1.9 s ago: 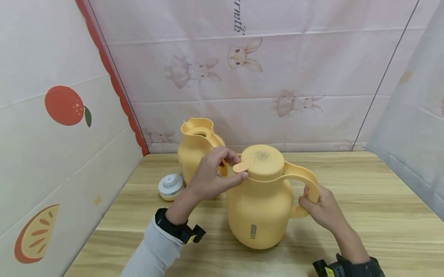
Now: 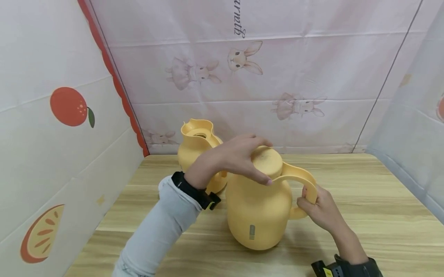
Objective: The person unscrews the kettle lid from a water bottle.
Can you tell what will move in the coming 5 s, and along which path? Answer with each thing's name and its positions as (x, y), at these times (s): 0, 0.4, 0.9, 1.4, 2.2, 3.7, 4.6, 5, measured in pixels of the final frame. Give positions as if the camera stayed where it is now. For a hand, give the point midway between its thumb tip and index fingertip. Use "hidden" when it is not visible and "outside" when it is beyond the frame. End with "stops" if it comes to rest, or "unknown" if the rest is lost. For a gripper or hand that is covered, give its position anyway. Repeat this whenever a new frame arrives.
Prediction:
yellow and white kettle lid: (262, 163) (262, 163) (263, 161) (265, 158) (251, 155) (201, 179) (204, 193) (204, 193)
left hand: (269, 164) (272, 168) (272, 168) (273, 162) (261, 155) (209, 179) (211, 192) (208, 190)

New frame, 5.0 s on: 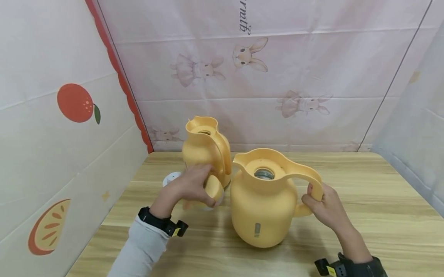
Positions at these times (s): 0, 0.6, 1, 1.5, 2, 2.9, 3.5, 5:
yellow thermos kettle: (264, 203) (264, 203) (264, 203) (264, 203) (264, 203) (264, 203) (264, 203) (287, 182)
yellow and white kettle lid: (208, 191) (208, 199) (208, 202) (208, 202) (208, 208) (209, 215) (209, 215) (241, 197)
left hand: (213, 188) (207, 199) (207, 201) (206, 201) (204, 207) (204, 215) (205, 217) (236, 198)
right hand: (303, 197) (302, 197) (302, 197) (303, 197) (303, 197) (303, 197) (304, 197) (330, 189)

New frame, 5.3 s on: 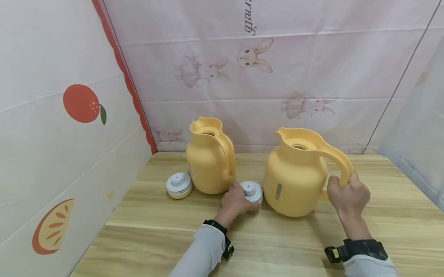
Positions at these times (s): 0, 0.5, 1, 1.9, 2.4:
yellow thermos kettle: (296, 176) (298, 167) (301, 160) stops
yellow and white kettle lid: (250, 194) (254, 185) (255, 180) (255, 175) (255, 175)
left hand: (245, 196) (250, 188) (252, 181) (251, 177) (249, 178)
right hand: (338, 184) (338, 172) (338, 163) (339, 159) (340, 159)

